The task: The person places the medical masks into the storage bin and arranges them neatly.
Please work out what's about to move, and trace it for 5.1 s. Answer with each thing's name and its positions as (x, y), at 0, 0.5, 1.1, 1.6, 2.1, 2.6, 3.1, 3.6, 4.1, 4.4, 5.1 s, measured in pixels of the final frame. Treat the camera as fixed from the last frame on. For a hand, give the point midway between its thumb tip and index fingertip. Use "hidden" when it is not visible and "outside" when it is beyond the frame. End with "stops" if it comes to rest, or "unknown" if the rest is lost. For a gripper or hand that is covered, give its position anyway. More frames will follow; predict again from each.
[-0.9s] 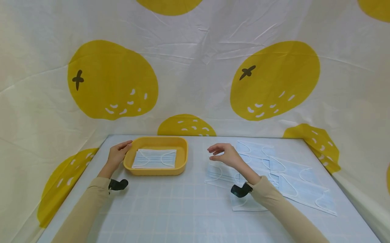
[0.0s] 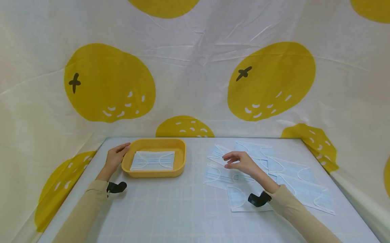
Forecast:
right hand: (224, 163) (234, 167) (247, 171) (257, 177) (264, 181) (269, 184) (269, 185) (268, 186) (268, 189) (269, 188) (271, 185)

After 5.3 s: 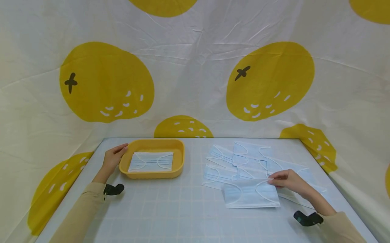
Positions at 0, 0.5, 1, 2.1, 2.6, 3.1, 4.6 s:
light blue medical mask: (250, 194) (246, 188) (238, 178) (212, 164) (202, 158) (192, 155) (164, 153)
right hand: (270, 183) (265, 178) (260, 168) (233, 156) (224, 153) (212, 149) (183, 146)

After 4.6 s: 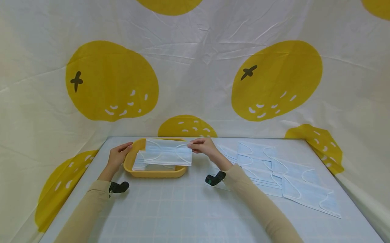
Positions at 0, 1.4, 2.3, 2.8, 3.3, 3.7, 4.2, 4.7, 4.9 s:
light blue medical mask: (168, 153) (154, 157) (152, 157) (153, 159) stops
right hand: (187, 145) (171, 148) (167, 149) (168, 151) (168, 151) (168, 150) (169, 148) (177, 148) (181, 147)

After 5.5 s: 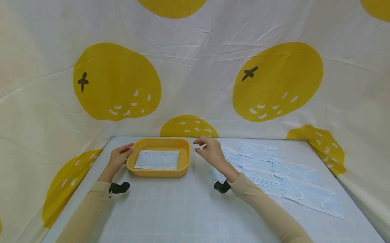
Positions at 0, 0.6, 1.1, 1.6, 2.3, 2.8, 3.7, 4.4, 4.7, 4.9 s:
right hand: (193, 147) (211, 151) (228, 154) (244, 155) (265, 161) (279, 167) (301, 172) (312, 184) (320, 185) (325, 186)

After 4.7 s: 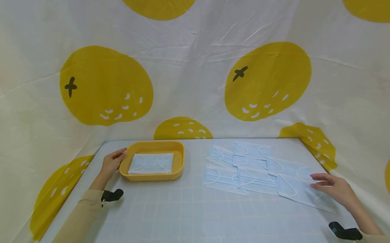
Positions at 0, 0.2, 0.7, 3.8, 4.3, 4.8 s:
light blue medical mask: (305, 193) (305, 193) (305, 193) hidden hidden (299, 179)
right hand: (314, 181) (318, 182) (327, 185) unknown

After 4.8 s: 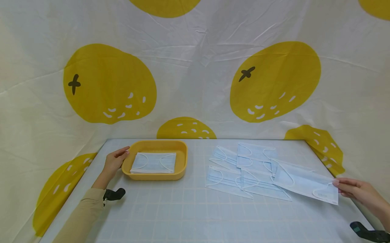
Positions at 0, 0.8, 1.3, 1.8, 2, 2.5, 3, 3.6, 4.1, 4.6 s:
light blue medical mask: (305, 183) (296, 179) (288, 176) (274, 173) (269, 172) (259, 168) (248, 165) (232, 162) (218, 161) (201, 161)
right hand: (338, 184) (328, 178) (316, 175) (301, 170) (295, 169) (284, 163) (273, 159) (255, 157) (239, 156) (222, 154)

